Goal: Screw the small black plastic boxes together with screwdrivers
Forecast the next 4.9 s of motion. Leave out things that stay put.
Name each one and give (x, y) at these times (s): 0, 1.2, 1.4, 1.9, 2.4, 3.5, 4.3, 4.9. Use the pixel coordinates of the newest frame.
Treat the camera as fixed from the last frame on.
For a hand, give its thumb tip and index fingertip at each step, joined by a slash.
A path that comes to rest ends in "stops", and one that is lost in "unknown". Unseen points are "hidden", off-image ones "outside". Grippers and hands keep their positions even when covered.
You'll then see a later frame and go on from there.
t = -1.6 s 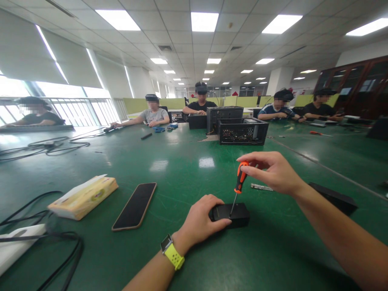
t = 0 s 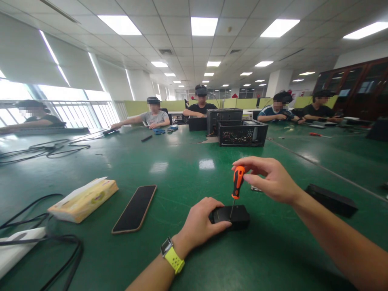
right hand: (242, 176)/(232, 167) (240, 175)/(232, 168) (240, 175)/(233, 171) (239, 176)/(234, 172) (240, 174)/(234, 170) (241, 179)/(236, 176) (241, 177)/(235, 171) (241, 177)/(234, 174)

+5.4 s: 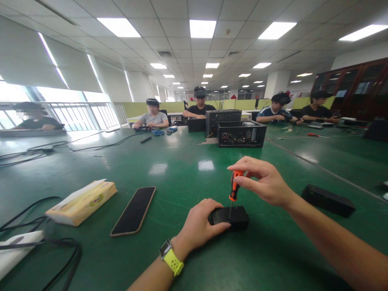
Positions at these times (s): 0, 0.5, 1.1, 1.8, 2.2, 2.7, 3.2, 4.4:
orange and black screwdriver: (233, 194) (233, 191) (258, 207) (263, 209) stops
clear tester screwdriver: (254, 190) (254, 190) (265, 186) (273, 184) (258, 188) (260, 187) (256, 193) (259, 206)
right hand: (237, 180)/(229, 172) (237, 175)/(231, 163) (246, 204)/(241, 196) (270, 176)/(267, 164) (260, 183)/(259, 170) (262, 181)/(262, 171) (258, 190)/(258, 184) (266, 203)/(262, 207)

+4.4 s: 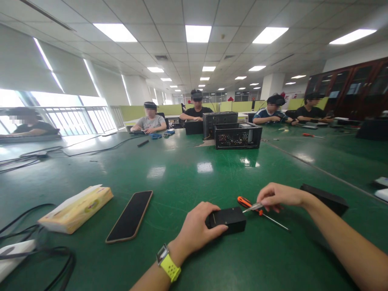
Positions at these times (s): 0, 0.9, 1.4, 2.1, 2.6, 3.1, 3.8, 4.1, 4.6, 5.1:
orange and black screwdriver: (258, 211) (258, 211) (258, 211) (258, 211) (258, 211) (258, 211) (258, 211) (260, 205) (263, 197) (263, 189)
clear tester screwdriver: (255, 207) (261, 191) (237, 228) (272, 167) (317, 191) (254, 216) (237, 189) (235, 193) stops
small black plastic box: (227, 220) (228, 221) (226, 222) (278, 171) (280, 174) stops
small black plastic box: (326, 200) (326, 200) (326, 200) (322, 201) (320, 201) (248, 208) (226, 228) stops
left hand: (225, 228)/(221, 214) (224, 226)/(220, 212) (224, 230)/(220, 214) (218, 216)/(217, 206) (220, 222)/(219, 211) (228, 236)/(223, 205) (225, 237)/(223, 218) (225, 232)/(224, 217) (225, 233)/(223, 217) (226, 240)/(222, 221)
right hand: (262, 204)/(259, 209) (259, 197)/(263, 195) (230, 235)/(230, 217) (273, 169)/(281, 171) (313, 195)/(313, 191) (245, 225)/(248, 215) (243, 193)/(238, 191) (242, 191)/(242, 188) (259, 194)/(258, 192) (257, 175)/(257, 169)

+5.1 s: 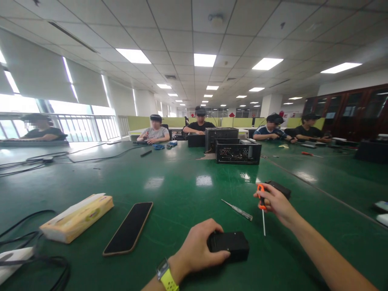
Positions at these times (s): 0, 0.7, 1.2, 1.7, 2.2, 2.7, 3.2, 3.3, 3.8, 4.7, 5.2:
orange and black screwdriver: (262, 205) (252, 215) (243, 213) (241, 215) (241, 214) (244, 213) (244, 213) (244, 213) (241, 214) (238, 213) (237, 217)
small black plastic box: (229, 245) (231, 253) stops
left hand: (226, 258)/(223, 238) (229, 265)/(225, 243) (230, 264)/(226, 244) (230, 264)/(226, 244) (230, 264)/(226, 244) (233, 260)/(229, 241) (234, 261)/(230, 243) (234, 261)/(230, 243) (234, 261)/(229, 243) (235, 266)/(230, 243) (234, 266)/(230, 242)
right hand: (258, 191)/(257, 186) (253, 189)/(250, 178) (250, 194)/(251, 183) (249, 197)/(250, 185) (249, 196)/(249, 185) (252, 193)/(253, 182) (249, 195)/(250, 183) (249, 195)/(250, 184) (247, 196)/(247, 183) (252, 193)/(250, 183) (249, 197)/(247, 187)

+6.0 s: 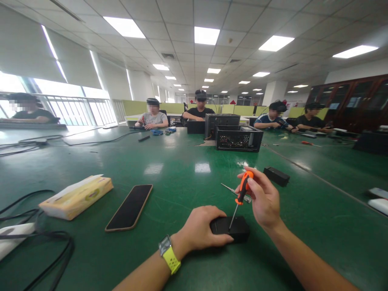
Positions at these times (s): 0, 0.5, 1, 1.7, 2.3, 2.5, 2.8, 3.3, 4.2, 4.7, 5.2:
orange and black screwdriver: (240, 199) (240, 202) (240, 200) (241, 202) (242, 201) (242, 201) (242, 199) (243, 197) (250, 189) stops
right hand: (250, 179)/(246, 169) (246, 187)/(244, 174) (248, 183)/(245, 172) (246, 187)/(247, 174) (248, 186)/(248, 173) (252, 185)/(249, 173) (251, 183)/(248, 170) (254, 180)/(252, 168) (260, 174)/(258, 164) (261, 175)/(258, 165) (261, 176)/(257, 167)

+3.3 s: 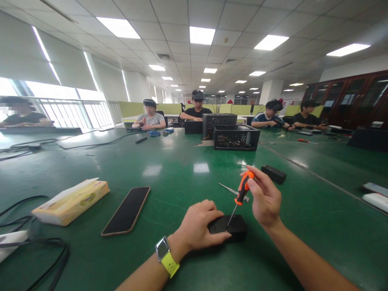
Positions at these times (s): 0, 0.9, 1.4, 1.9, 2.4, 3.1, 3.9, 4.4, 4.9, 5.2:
orange and black screwdriver: (239, 197) (247, 189) (247, 189) (248, 192) (246, 191) (241, 197) (240, 201) (246, 195) (258, 195) (267, 194)
right hand: (250, 180)/(248, 168) (256, 173)/(253, 163) (256, 174)/(254, 165) (256, 175)/(252, 167) (256, 175)/(255, 165) (249, 180)/(249, 171) (247, 184)/(245, 175) (254, 177)/(249, 163) (237, 197)/(243, 196) (239, 188)/(241, 190)

